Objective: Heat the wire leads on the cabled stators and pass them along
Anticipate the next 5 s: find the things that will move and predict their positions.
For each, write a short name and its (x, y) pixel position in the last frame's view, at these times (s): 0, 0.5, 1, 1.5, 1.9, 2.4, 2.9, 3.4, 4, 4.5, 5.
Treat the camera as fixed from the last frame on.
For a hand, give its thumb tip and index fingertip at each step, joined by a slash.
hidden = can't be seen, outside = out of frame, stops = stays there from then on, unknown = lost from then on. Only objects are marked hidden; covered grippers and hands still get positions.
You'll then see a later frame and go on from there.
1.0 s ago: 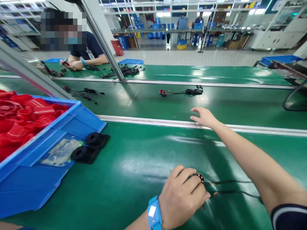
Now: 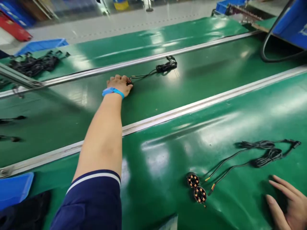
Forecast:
stator with black cable: (130, 82) (144, 89) (153, 155) (146, 165) (178, 153) (193, 165) (192, 164) (192, 165) (191, 166) stops
pink stator with black cable: (129, 80) (135, 106) (145, 150) (135, 163) (172, 145) (190, 154) (188, 152) stops
left hand: (133, 85)/(128, 82) (148, 91)/(141, 91) (154, 158)/(153, 152) (152, 180)/(147, 167) (182, 171)/(178, 155) (191, 168)/(191, 163) (189, 170)/(190, 167) (190, 171)/(189, 168) (192, 173)/(189, 166) (191, 157)/(188, 151) (193, 159)/(188, 148)
right hand: (265, 200)/(269, 178) (269, 198)/(272, 182) (242, 142)/(240, 130) (175, 104)/(170, 101) (243, 112)/(236, 108) (273, 131)/(260, 116) (198, 158)/(201, 165) (205, 166)/(193, 157) (213, 165)/(202, 152) (193, 140)/(188, 141) (194, 144)/(193, 147)

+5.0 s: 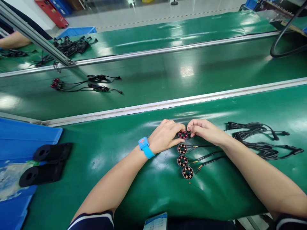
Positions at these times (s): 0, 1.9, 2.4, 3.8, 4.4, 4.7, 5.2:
pink stator with black cable: (183, 134) (180, 141) stops
pink stator with black cable: (55, 85) (55, 85) (55, 85) (55, 85) (55, 85) (83, 66) (81, 63)
pink stator with black cable: (58, 81) (58, 81) (58, 81) (58, 81) (58, 81) (81, 60) (86, 59)
right hand: (189, 129)/(188, 132) (185, 151)/(181, 150) (183, 159)/(177, 159) (174, 146)/(170, 142) (164, 92)/(161, 76) (156, 80)/(156, 72) (166, 82)/(163, 77)

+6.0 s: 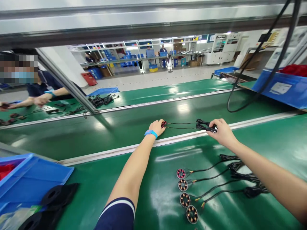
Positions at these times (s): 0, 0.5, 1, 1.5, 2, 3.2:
pink stator with black cable: (164, 125) (179, 138) (181, 162) (178, 162) (181, 165) (181, 169)
pink stator with black cable: (165, 123) (177, 135) (180, 154) (181, 154) (181, 154) (179, 157)
left hand: (164, 128)/(164, 123) (178, 143)/(175, 138) (180, 165)/(181, 164) (180, 170)/(179, 160) (183, 174)/(182, 159) (182, 163)/(179, 152)
right hand: (208, 132)/(210, 128) (228, 139)/(230, 135) (200, 157)/(198, 156) (187, 165)/(187, 164) (187, 160)/(185, 161) (185, 152)/(185, 155)

